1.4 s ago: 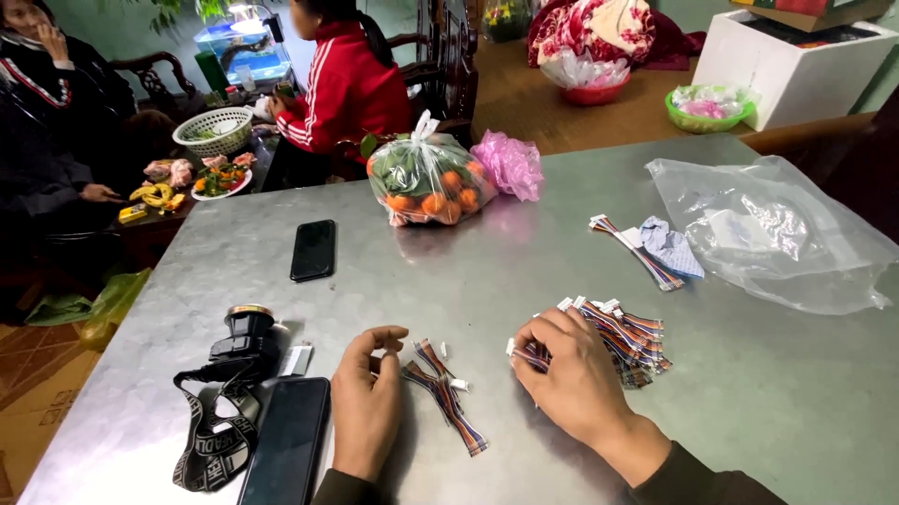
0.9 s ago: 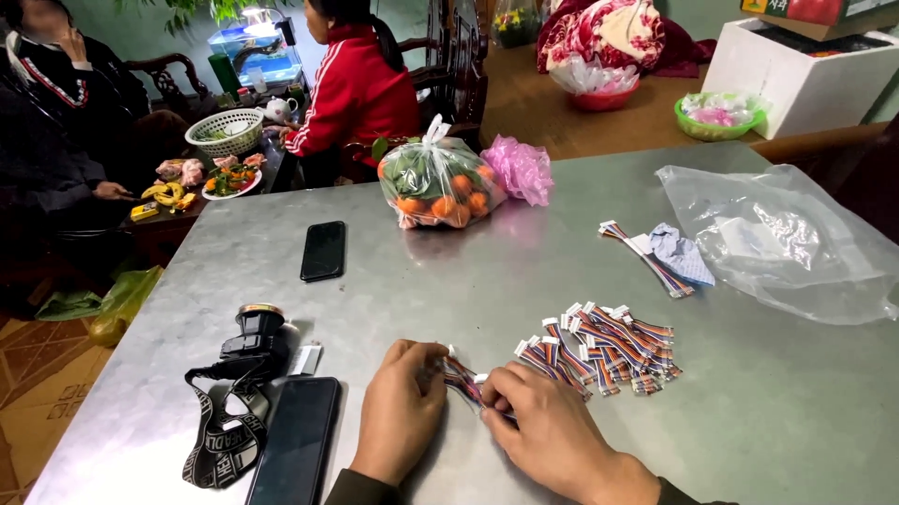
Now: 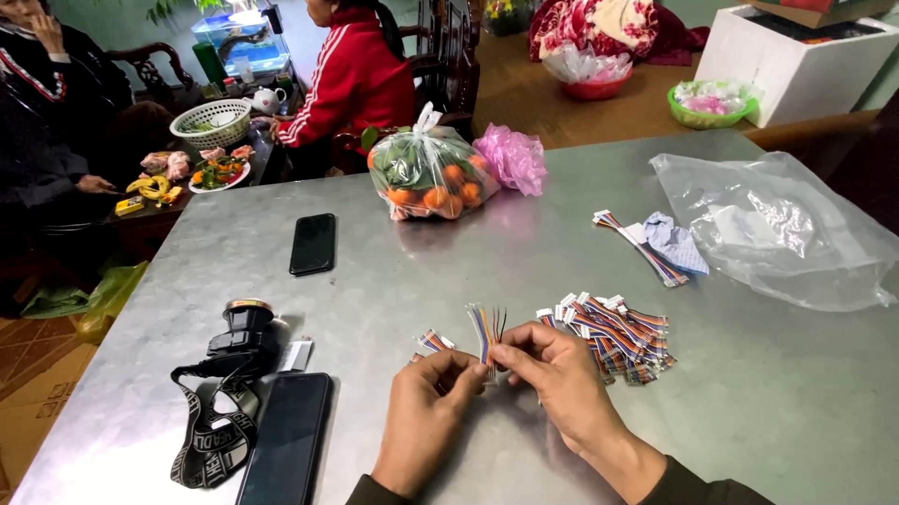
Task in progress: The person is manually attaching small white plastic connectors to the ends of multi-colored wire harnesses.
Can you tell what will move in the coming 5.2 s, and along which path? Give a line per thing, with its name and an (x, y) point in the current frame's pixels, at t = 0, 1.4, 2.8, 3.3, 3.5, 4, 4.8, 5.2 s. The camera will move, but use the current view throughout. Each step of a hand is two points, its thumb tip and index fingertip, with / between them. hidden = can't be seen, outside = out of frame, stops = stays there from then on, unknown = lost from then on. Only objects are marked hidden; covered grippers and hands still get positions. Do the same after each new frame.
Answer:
multi-colored wire harness: (489, 341) (510, 340) (507, 346) (505, 353) stops
small white plastic connector: (447, 342) (469, 355) (469, 352) (470, 351) (469, 352) (476, 359) stops
left hand: (485, 365)/(486, 386) (478, 362)/(478, 346) (461, 350)/(470, 345) (469, 356)/(480, 335) (471, 357)/(481, 344) (467, 360)/(478, 349) (472, 369)/(483, 354) (473, 372)/(485, 348)
right hand: (493, 350)/(493, 353) (506, 354)/(509, 350) (491, 356)/(487, 356) (487, 361)/(487, 367) (487, 365)/(485, 367) (488, 363)/(488, 370) (498, 364)/(500, 366) (494, 369)/(500, 371)

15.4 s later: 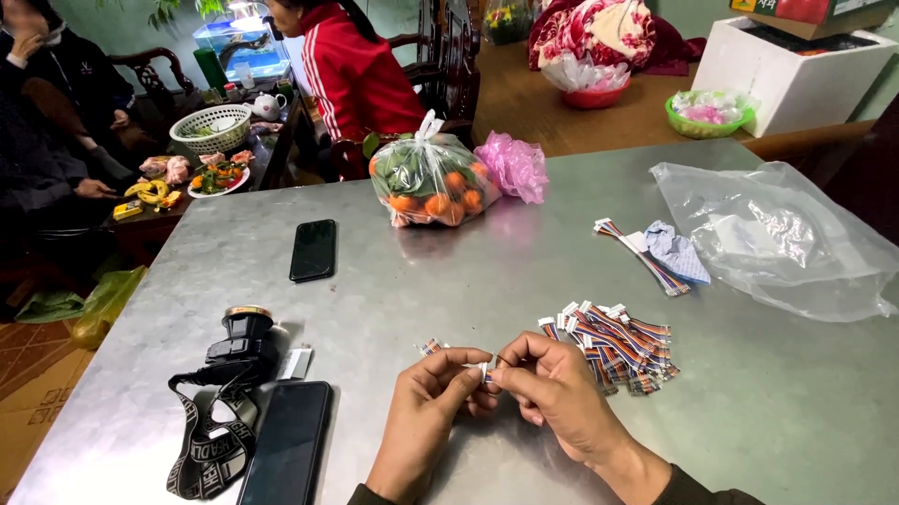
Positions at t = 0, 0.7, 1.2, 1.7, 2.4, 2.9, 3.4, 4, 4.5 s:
multi-colored wire harness: (497, 369) (497, 376) (496, 377) (492, 374) (538, 359) (569, 344) (569, 344) hidden hidden
small white plastic connector: (485, 372) (485, 373) (485, 373) (482, 371) (515, 357) (556, 326) (556, 326) hidden hidden
multi-colored wire harness: hidden hidden hidden hidden (469, 374) (469, 374) (477, 381) (480, 363) (489, 350)
left hand: (480, 370)/(492, 361) (480, 373)/(490, 361) (480, 372)/(490, 362) (478, 369)/(488, 364) (426, 374)/(443, 347) (443, 386)/(456, 355) (437, 393)/(459, 353) (462, 377)/(465, 355) (474, 371)/(486, 359)
right hand: (494, 372)/(504, 379) (499, 373)/(510, 381) (500, 379)/(511, 383) (489, 372)/(499, 379) (517, 359)/(526, 359) (501, 384)/(508, 390) (505, 377)/(510, 385) (510, 353)/(506, 355) (519, 343)/(515, 342)

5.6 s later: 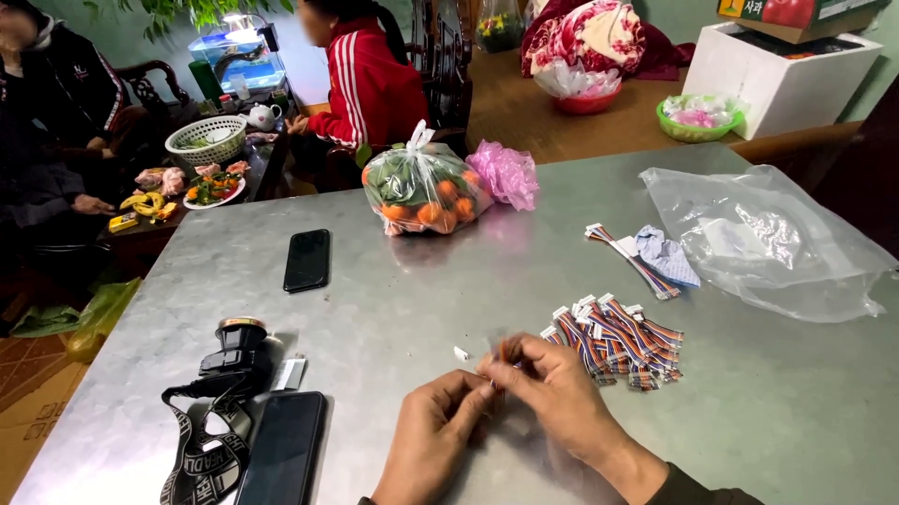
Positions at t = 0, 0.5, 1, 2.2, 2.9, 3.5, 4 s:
multi-colored wire harness: (496, 359) (509, 347) (512, 352) (502, 366) (493, 372) (501, 369) (503, 360)
small white plastic connector: (459, 352) (453, 359) (446, 366) (461, 369) (473, 374) (480, 381) (463, 367)
left hand: (491, 388)/(495, 408) (459, 388)/(467, 380) (455, 374)/(462, 374) (467, 373)/(475, 361) (475, 373)/(477, 379) (473, 372)/(477, 380) (466, 373)/(469, 357)
right hand: (485, 366)/(494, 376) (501, 362)/(509, 369) (498, 368)/(507, 373) (487, 377)/(499, 386) (482, 384)/(484, 388) (482, 386)/(489, 377) (487, 372)/(493, 376)

